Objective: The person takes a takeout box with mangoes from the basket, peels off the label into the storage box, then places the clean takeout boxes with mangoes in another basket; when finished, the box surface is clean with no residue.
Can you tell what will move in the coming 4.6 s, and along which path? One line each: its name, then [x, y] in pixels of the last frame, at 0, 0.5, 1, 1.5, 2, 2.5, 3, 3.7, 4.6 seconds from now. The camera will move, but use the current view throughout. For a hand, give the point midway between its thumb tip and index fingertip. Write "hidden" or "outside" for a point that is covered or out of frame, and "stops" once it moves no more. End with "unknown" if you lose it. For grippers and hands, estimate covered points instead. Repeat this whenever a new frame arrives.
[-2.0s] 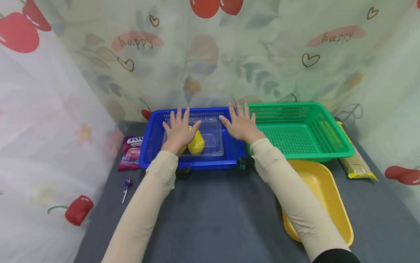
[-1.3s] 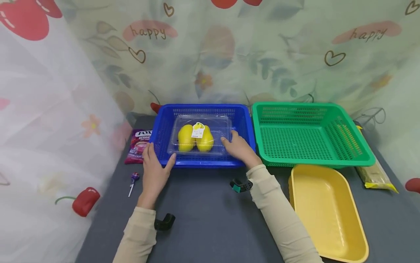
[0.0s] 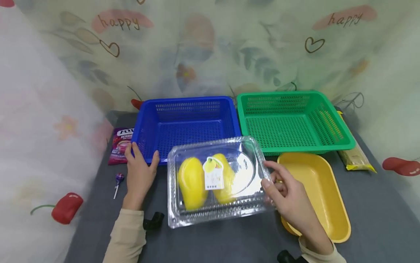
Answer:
clear plastic takeout box with two mangoes: [218, 181] [219, 205] [218, 202] stops
white and yellow sticker label: [214, 174] [214, 201] [212, 194] stops
left hand: [148, 146] [148, 146] [172, 168] [199, 191] unknown
right hand: [260, 170] [253, 200] [250, 196] [247, 188] [217, 189] [217, 188] [213, 186] [212, 185] [209, 187]

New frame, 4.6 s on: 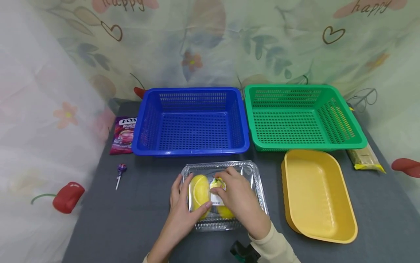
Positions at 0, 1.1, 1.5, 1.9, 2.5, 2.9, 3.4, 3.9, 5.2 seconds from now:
right hand: [213, 182] [221, 188] [220, 189] [218, 186] [212, 184] [211, 186] [210, 185] [210, 185] [214, 183]

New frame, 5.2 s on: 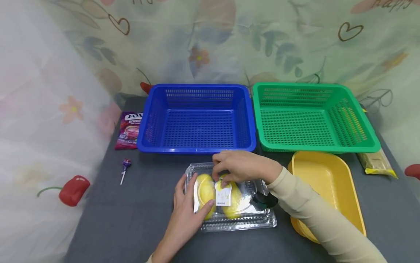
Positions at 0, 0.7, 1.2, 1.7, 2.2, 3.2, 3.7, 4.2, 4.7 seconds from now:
right hand: [218, 183] [218, 181] [216, 183] [216, 180] [221, 181] [226, 179] [225, 184] [221, 182] [218, 185]

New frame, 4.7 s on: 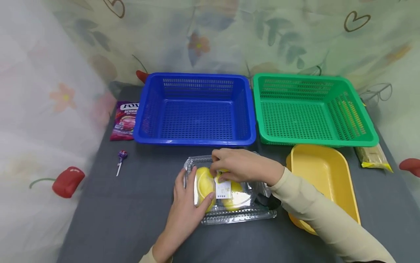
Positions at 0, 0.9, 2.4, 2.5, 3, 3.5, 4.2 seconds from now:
right hand: [216, 178] [215, 178] [233, 193] [233, 194] [233, 193] [227, 193] [228, 190]

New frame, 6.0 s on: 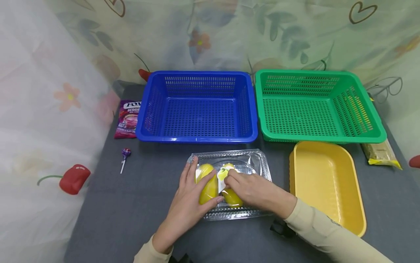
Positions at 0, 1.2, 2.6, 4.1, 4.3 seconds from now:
white and yellow sticker label: [222, 179] [223, 175] [226, 174] [246, 153] [262, 135]
right hand: [230, 183] [227, 180] [230, 173] [247, 152] [263, 139]

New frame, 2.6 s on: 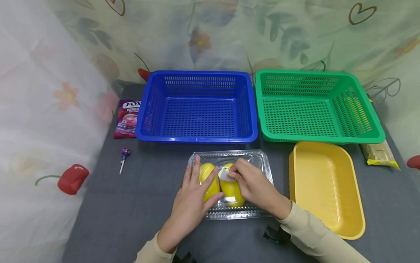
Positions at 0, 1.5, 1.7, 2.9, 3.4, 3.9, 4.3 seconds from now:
clear plastic takeout box with two mangoes: [231, 184] [231, 184] [231, 183] [233, 183] [232, 186] [232, 186] [245, 190]
white and yellow sticker label: [226, 174] [245, 153] [262, 135] [313, 186] [315, 190] stops
left hand: [221, 179] [221, 180] [220, 179] [205, 169] [196, 170] [197, 171] [206, 174]
right hand: [230, 173] [247, 152] [263, 139] [315, 189] [323, 175] [363, 120] [356, 122]

